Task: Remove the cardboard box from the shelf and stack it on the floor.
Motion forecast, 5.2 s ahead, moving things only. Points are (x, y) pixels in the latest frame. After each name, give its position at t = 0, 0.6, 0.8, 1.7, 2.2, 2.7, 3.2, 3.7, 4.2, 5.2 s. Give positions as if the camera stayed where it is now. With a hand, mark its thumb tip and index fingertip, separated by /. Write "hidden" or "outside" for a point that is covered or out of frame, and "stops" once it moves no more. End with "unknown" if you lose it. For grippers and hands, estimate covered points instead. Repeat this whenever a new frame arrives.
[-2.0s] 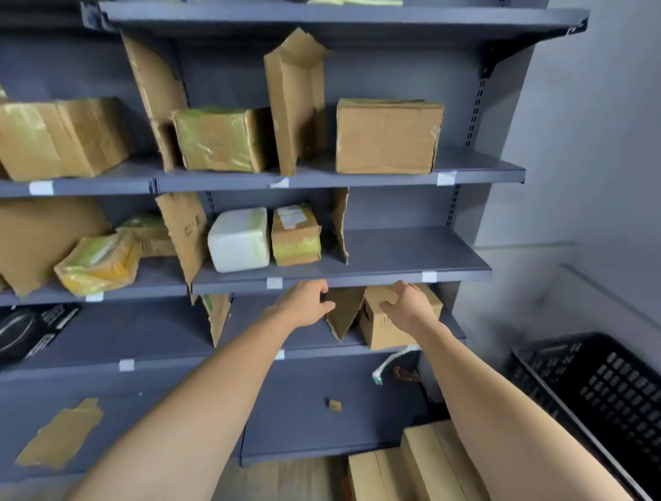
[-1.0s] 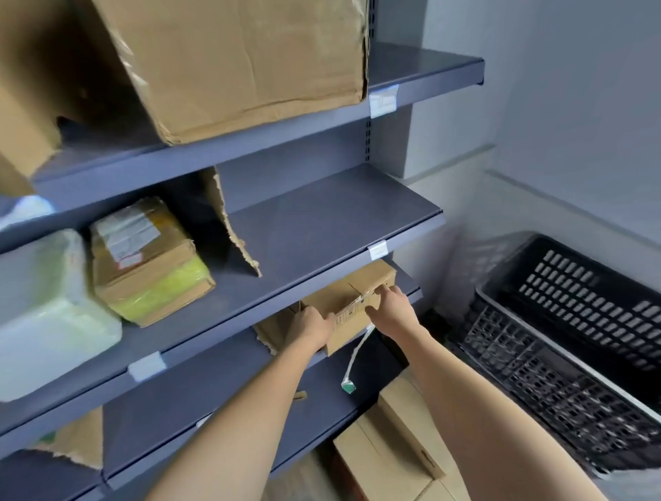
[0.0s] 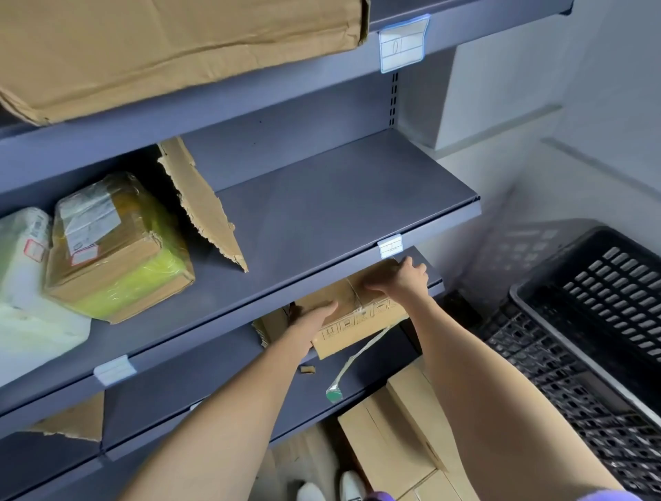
cardboard box with printed handling symbols and loose tape: (353, 309) (367, 350) (364, 400) outside outside outside outside outside outside outside
left hand: (340, 303)/(323, 317) (357, 365)/(319, 358) (349, 421)/(311, 396) outside outside outside outside outside outside outside
right hand: (365, 285)/(404, 261) (402, 340)/(446, 320) (403, 394)/(452, 377) outside outside outside outside outside outside outside

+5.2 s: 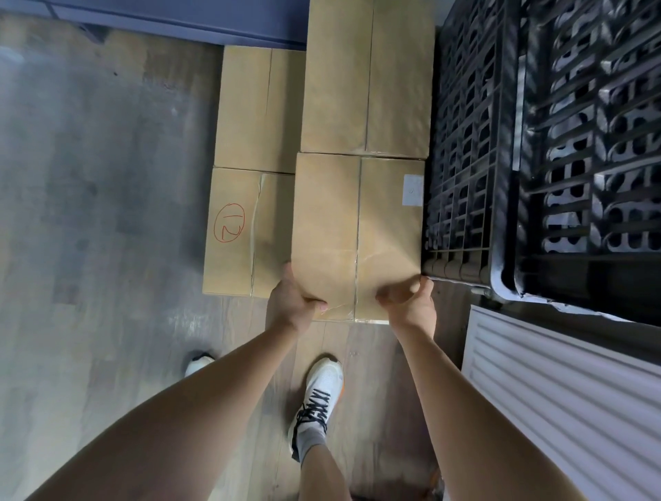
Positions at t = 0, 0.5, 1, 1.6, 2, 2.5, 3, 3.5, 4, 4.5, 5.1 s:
cardboard box with printed handling symbols and loose tape: (358, 238) (335, 262) stops
left hand: (327, 306)/(301, 271) (305, 287)/(288, 258) (74, 203)/(70, 168) unknown
right hand: (378, 294)/(416, 280) (378, 306)/(411, 288) (300, 272)/(349, 187) unknown

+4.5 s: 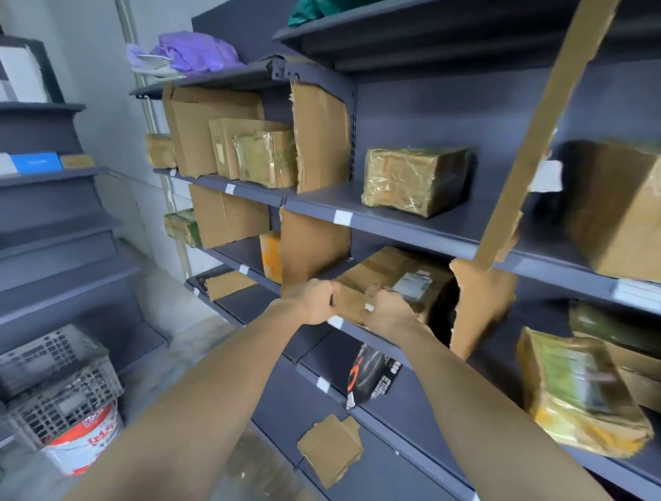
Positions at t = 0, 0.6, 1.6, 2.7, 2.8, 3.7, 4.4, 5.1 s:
cardboard box with 0448 label: (396, 284) (396, 284) (382, 294) (338, 291) (325, 299) (301, 495) outside hidden
left hand: (337, 308)/(336, 295) (336, 262)/(334, 254) (369, 284)/(365, 269) (329, 273)/(321, 249) (320, 276)/(314, 256) (308, 382)/(313, 386) outside unknown
right hand: (363, 312)/(369, 299) (359, 266)/(361, 264) (393, 292)/(429, 292) (337, 294)/(384, 306) (323, 302)/(371, 316) outside unknown

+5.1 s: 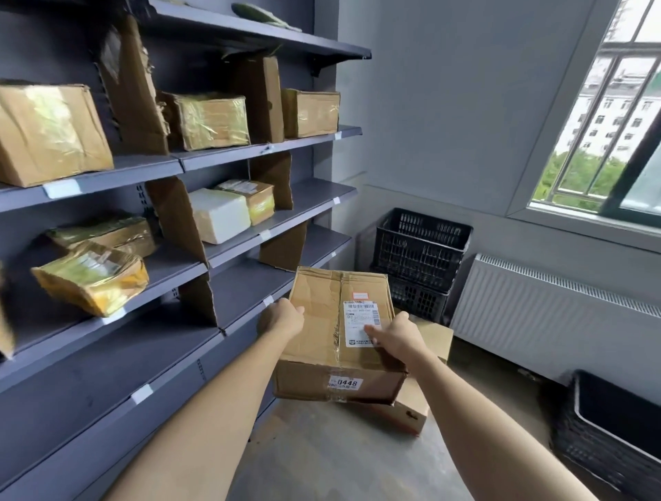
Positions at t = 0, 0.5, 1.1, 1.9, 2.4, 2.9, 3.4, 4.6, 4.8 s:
cardboard box with 0448 label: (340, 333) (411, 267) (418, 240) (409, 231) (401, 253) (362, 297) (351, 324) (377, 300) (377, 300)
left hand: (298, 307)/(285, 310) (363, 258)/(348, 263) (374, 245)/(356, 250) (375, 251)/(356, 256) (374, 285)/(365, 293) (351, 326)/(341, 336) (345, 351)/(337, 357) (361, 323)/(352, 325) (370, 292)/(364, 294)
right hand: (365, 325)/(394, 323) (414, 268)/(431, 267) (409, 249)/(419, 247) (403, 246)/(408, 242) (390, 273)/(389, 270) (367, 312)/(367, 311) (361, 335)/(365, 332) (367, 312)/(362, 309) (377, 286)/(370, 284)

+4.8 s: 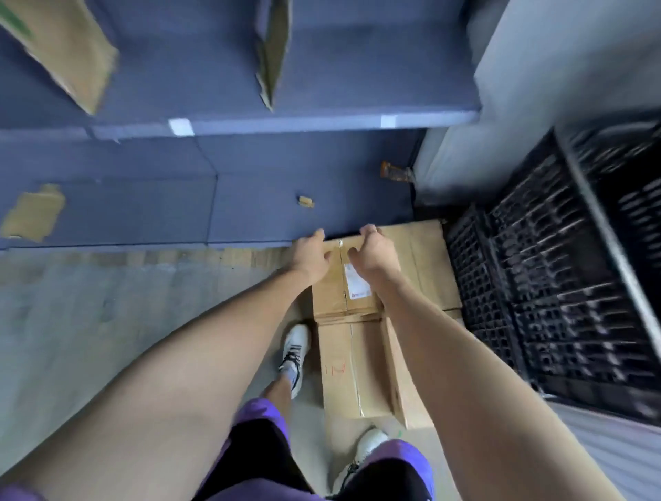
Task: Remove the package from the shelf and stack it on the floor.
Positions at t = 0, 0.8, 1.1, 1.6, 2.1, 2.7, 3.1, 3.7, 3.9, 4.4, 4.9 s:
cardboard package with yellow-green tape and shipping label: hidden hidden hidden hidden hidden hidden hidden hidden hidden (217, 105) (293, 324)

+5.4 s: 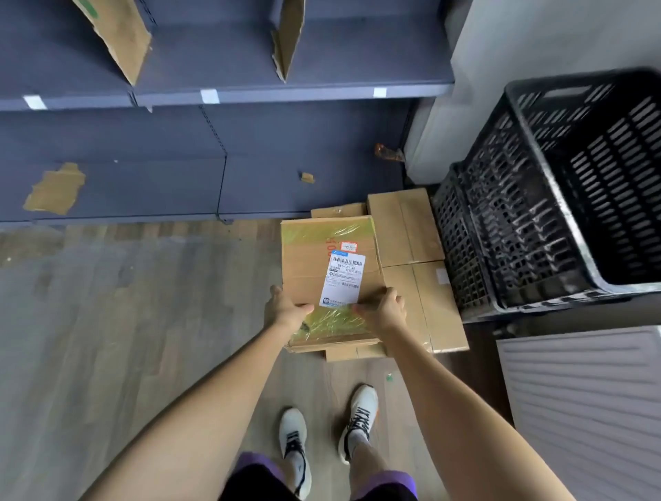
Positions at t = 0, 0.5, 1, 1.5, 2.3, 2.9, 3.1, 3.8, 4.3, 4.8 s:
cardboard package with yellow-green tape and shipping label: (332, 282) (342, 299) (350, 307) (350, 304) (351, 307) (350, 312) (352, 313) (351, 313) (350, 307) (350, 305)
left hand: (312, 305)/(286, 296) (331, 319)/(312, 313) (340, 327)/(326, 319) (326, 317)/(326, 315) (329, 315)/(325, 309) (326, 319)/(322, 310) (328, 319)/(323, 311) (328, 318)/(323, 312) (326, 312)/(321, 303) (328, 305)/(322, 300)
right hand: (351, 307)/(382, 296) (358, 318)/(384, 310) (370, 327)/(386, 319) (372, 322)/(376, 314) (366, 316)/(371, 302) (363, 317)/(373, 308) (364, 318)/(374, 309) (366, 322)/(374, 311) (361, 311)/(367, 298) (359, 301)/(366, 289)

